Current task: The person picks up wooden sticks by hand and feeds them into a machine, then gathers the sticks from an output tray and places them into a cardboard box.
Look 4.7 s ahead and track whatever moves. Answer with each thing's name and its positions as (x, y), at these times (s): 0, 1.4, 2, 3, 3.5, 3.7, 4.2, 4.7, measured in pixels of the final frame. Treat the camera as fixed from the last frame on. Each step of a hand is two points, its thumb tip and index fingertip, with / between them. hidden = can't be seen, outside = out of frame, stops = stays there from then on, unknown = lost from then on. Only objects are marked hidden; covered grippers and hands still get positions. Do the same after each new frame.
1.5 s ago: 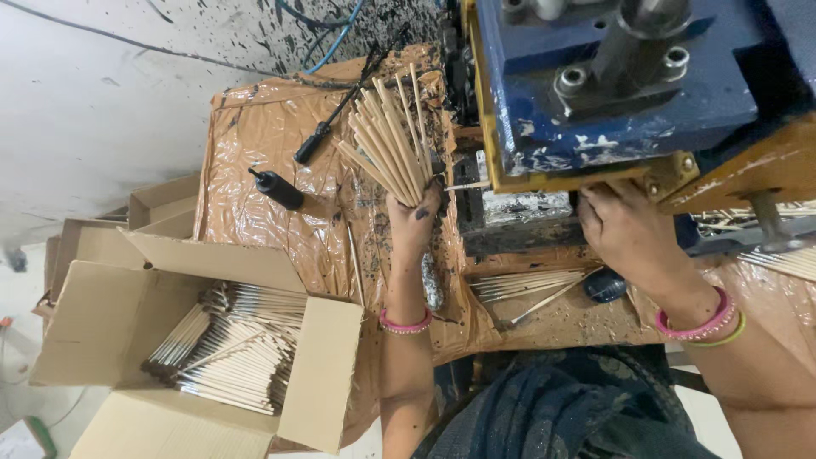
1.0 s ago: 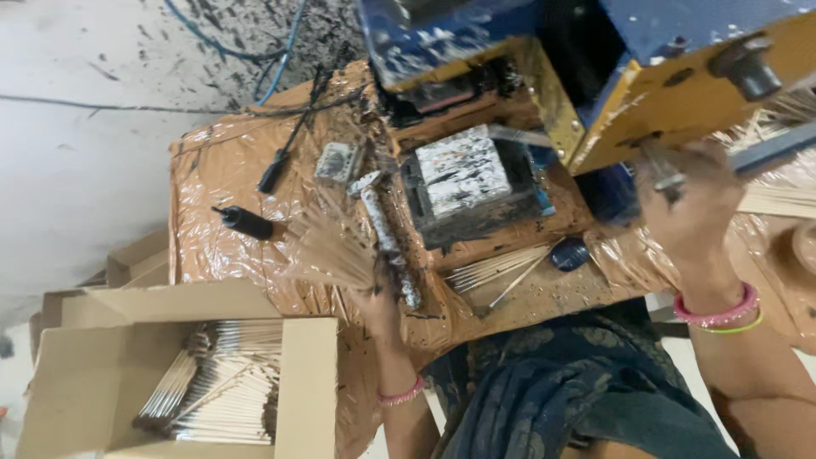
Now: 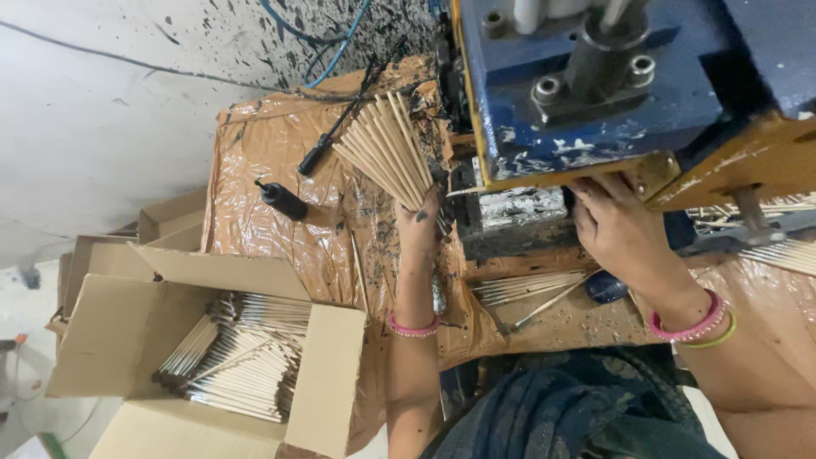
bundle of wooden sticks: (389, 156) (387, 138) (367, 217) (384, 153) (380, 218) (363, 303) (381, 192) (381, 152)
wooden stick: hidden (502, 178) (581, 177) hidden hidden hidden hidden hidden
wooden stick: hidden hidden hidden (496, 181) (596, 176) hidden hidden hidden
wooden stick: hidden hidden hidden hidden hidden hidden (500, 208) (488, 183)
left hand: (434, 192)/(427, 183) (429, 183)/(424, 171) (412, 239)/(414, 231) (427, 188)/(427, 181) (406, 256)/(403, 247) (401, 304)/(406, 298) (427, 210)/(429, 203) (426, 185)/(428, 187)
right hand: (581, 203)/(567, 174) (579, 196)/(561, 166) (659, 207)/(660, 199) (574, 198)/(552, 167) (673, 203)/(668, 192) (711, 236)/(721, 202) (574, 215)/(552, 196) (564, 194)/(551, 167)

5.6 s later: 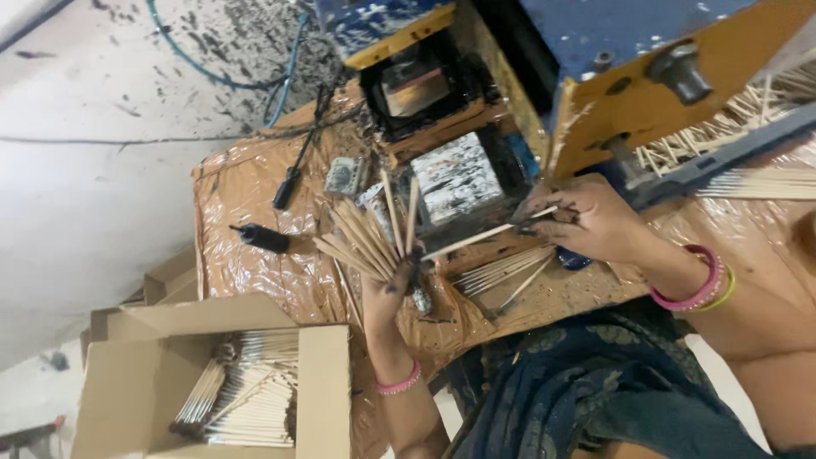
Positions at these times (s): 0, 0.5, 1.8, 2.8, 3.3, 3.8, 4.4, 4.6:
bundle of wooden sticks: (367, 240) (329, 201) (336, 173) (414, 324) (330, 170) (339, 173) (469, 280) (352, 215)
wooden stick: (487, 235) (440, 191) hidden hidden hidden hidden hidden hidden
wooden stick: hidden hidden hidden (461, 270) (426, 180) (439, 176) hidden hidden
wooden stick: hidden hidden hidden hidden hidden hidden (521, 254) (461, 219)
left hand: (406, 261)/(404, 245) (387, 211)/(379, 207) (383, 204)/(386, 203) (431, 316)/(429, 312) (375, 195)/(377, 192) (386, 199)/(386, 191) (456, 287)/(450, 267) (397, 231)/(390, 216)
right hand: (532, 228)/(523, 210) (518, 189)/(489, 169) (512, 182)/(493, 158) (590, 243)/(582, 212) (498, 181)/(468, 169) (499, 169)/(493, 150) (550, 241)/(536, 222) (534, 210)/(520, 198)

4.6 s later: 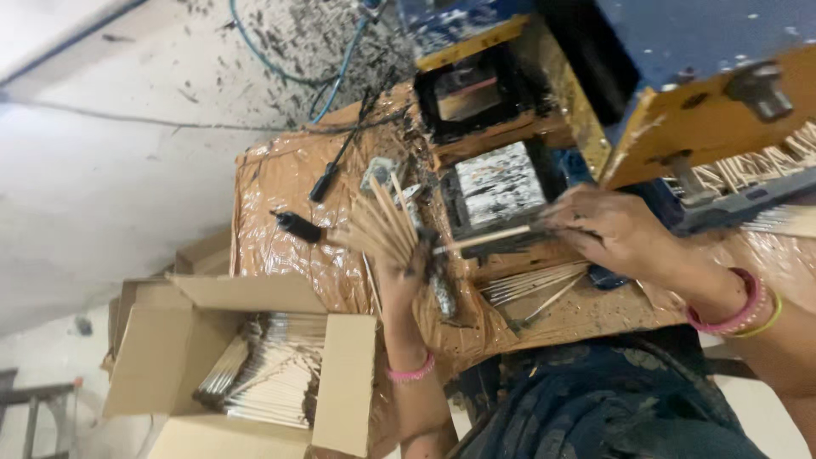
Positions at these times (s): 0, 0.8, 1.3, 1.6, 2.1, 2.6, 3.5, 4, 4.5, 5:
bundle of wooden sticks: (380, 229) (364, 185) (435, 298) (401, 216) (363, 183) (379, 332) (356, 180) (364, 216) (474, 284) (371, 186)
wooden stick: (487, 238) (462, 193) hidden hidden hidden hidden hidden hidden hidden hidden
wooden stick: hidden hidden (490, 267) (494, 229) (437, 201) hidden hidden hidden hidden hidden
wooden stick: hidden hidden hidden hidden hidden hidden (451, 196) (481, 202) hidden hidden
wooden stick: hidden hidden hidden hidden hidden hidden hidden hidden (528, 262) (465, 195)
left hand: (422, 247)/(416, 232) (414, 205)/(417, 208) (464, 305)/(456, 293) (427, 242)/(426, 224) (412, 203)/(410, 201) (404, 329)/(399, 317) (407, 207)/(410, 204) (411, 229)/(417, 230) (483, 306)/(482, 296) (411, 213)/(411, 211)
right hand: (558, 233)/(545, 220) (526, 183)/(519, 178) (572, 260)/(570, 246) (555, 229)/(544, 213) (526, 194)/(519, 174) (679, 174)/(679, 159) (531, 199)/(510, 172) (562, 203)/(551, 195) (549, 255)/(541, 244) (536, 202)/(508, 175)

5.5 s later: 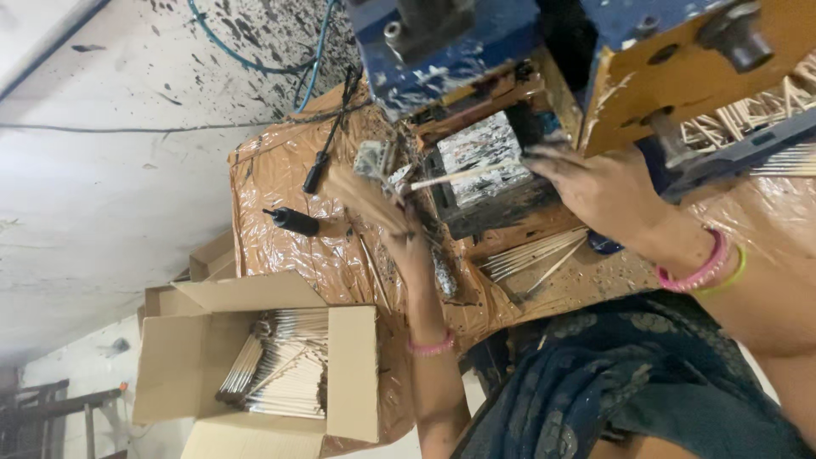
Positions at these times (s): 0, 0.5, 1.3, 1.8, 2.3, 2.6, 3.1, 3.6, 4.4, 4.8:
bundle of wooden sticks: (367, 201) (496, 275) (373, 178) (379, 321) (356, 200) (371, 148) (356, 232) (459, 231) (375, 150) (375, 319)
wooden stick: hidden (540, 247) (473, 178) hidden hidden hidden hidden hidden hidden hidden
wooden stick: hidden hidden hidden hidden (454, 204) (459, 170) (555, 146) hidden hidden hidden
wooden stick: hidden hidden hidden hidden hidden hidden hidden (541, 222) (471, 155) hidden
left hand: (414, 210)/(420, 207) (495, 293)/(499, 285) (415, 201)/(415, 203) (413, 314)/(417, 309) (402, 220)/(404, 220) (416, 181)/(419, 182) (404, 237)/(409, 233) (477, 258)/(480, 257) (416, 181)/(421, 192) (413, 308)/(407, 297)
right hand: (560, 178)/(542, 167) (555, 247)/(543, 218) (536, 173)/(519, 150) (703, 139)/(713, 113) (521, 192)/(504, 186) (546, 164)/(520, 141) (630, 152)/(619, 141) (587, 209)/(575, 198) (535, 142)/(525, 134) (705, 136)/(706, 123)

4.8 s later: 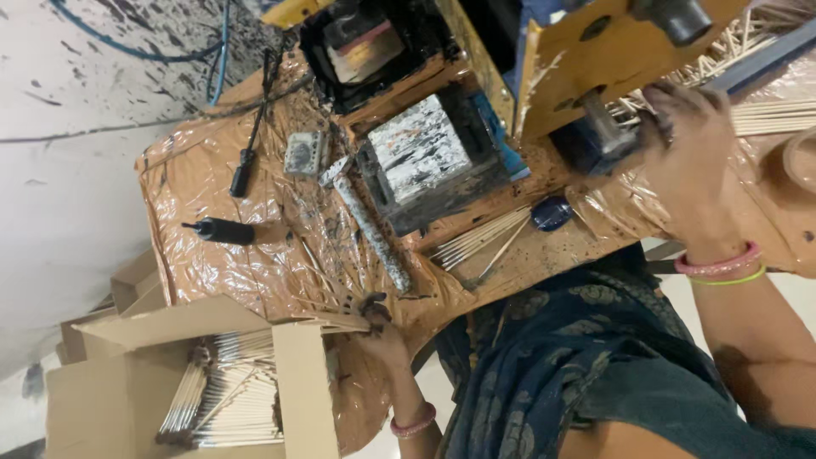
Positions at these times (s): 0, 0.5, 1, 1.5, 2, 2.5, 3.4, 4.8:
bundle of wooden sticks: (334, 321) (331, 192) (303, 153) (321, 282) (312, 192) (316, 158) (412, 245) (453, 249)
wooden stick: hidden (431, 198) (405, 161) hidden hidden hidden hidden hidden
wooden stick: hidden hidden hidden hidden (425, 192) (377, 182) hidden hidden
left hand: (373, 305)/(366, 295) (371, 216)/(368, 210) (355, 176)/(354, 177) (367, 275)/(369, 274) (352, 218)/(357, 224) (361, 187)/(365, 194) (407, 265)/(414, 260) (438, 258)/(435, 252)
right hand: (647, 119)/(648, 106) (501, 191)/(489, 174) (482, 151)/(476, 140) (661, 109)/(666, 91) (504, 173)/(491, 160) (485, 156)/(469, 136) (505, 200)/(492, 190) (516, 216)/(507, 200)

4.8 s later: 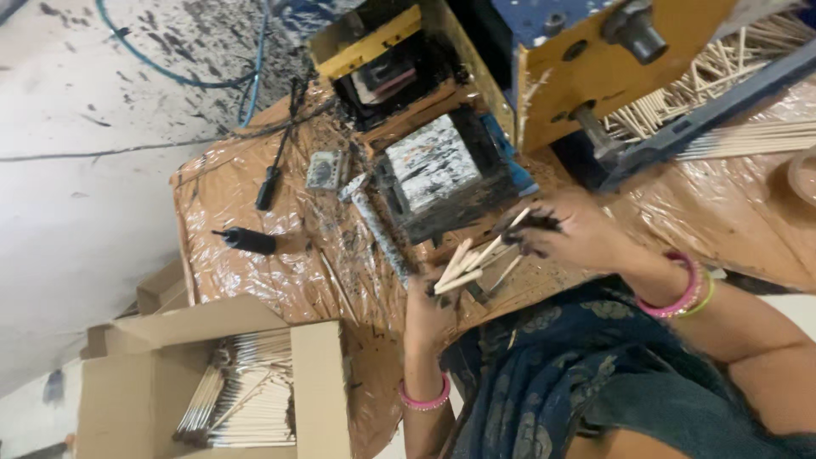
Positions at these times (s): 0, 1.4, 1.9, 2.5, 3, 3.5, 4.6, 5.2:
bundle of wooden sticks: (459, 268) (403, 311) (316, 158) (334, 189) (480, 273) (326, 145) (460, 264) (322, 159)
wooden stick: hidden hidden (406, 170) (429, 150) hidden hidden hidden hidden
wooden stick: hidden hidden hidden hidden (500, 244) (418, 162) hidden hidden
wooden stick: hidden hidden hidden hidden hidden hidden (480, 236) (414, 167)
left hand: (444, 277)/(442, 270) (407, 303)/(394, 288) (358, 186)/(363, 196) (378, 203)/(390, 204) (450, 277)/(455, 261) (373, 178)/(376, 189) (430, 285)/(439, 269) (370, 184)/(380, 182)
right hand: (519, 237)/(511, 221) (551, 213)/(555, 183) (482, 162)/(453, 158) (511, 147)/(501, 139) (522, 240)/(509, 207) (488, 147)/(455, 135) (500, 224)/(489, 215) (491, 162)/(471, 139)

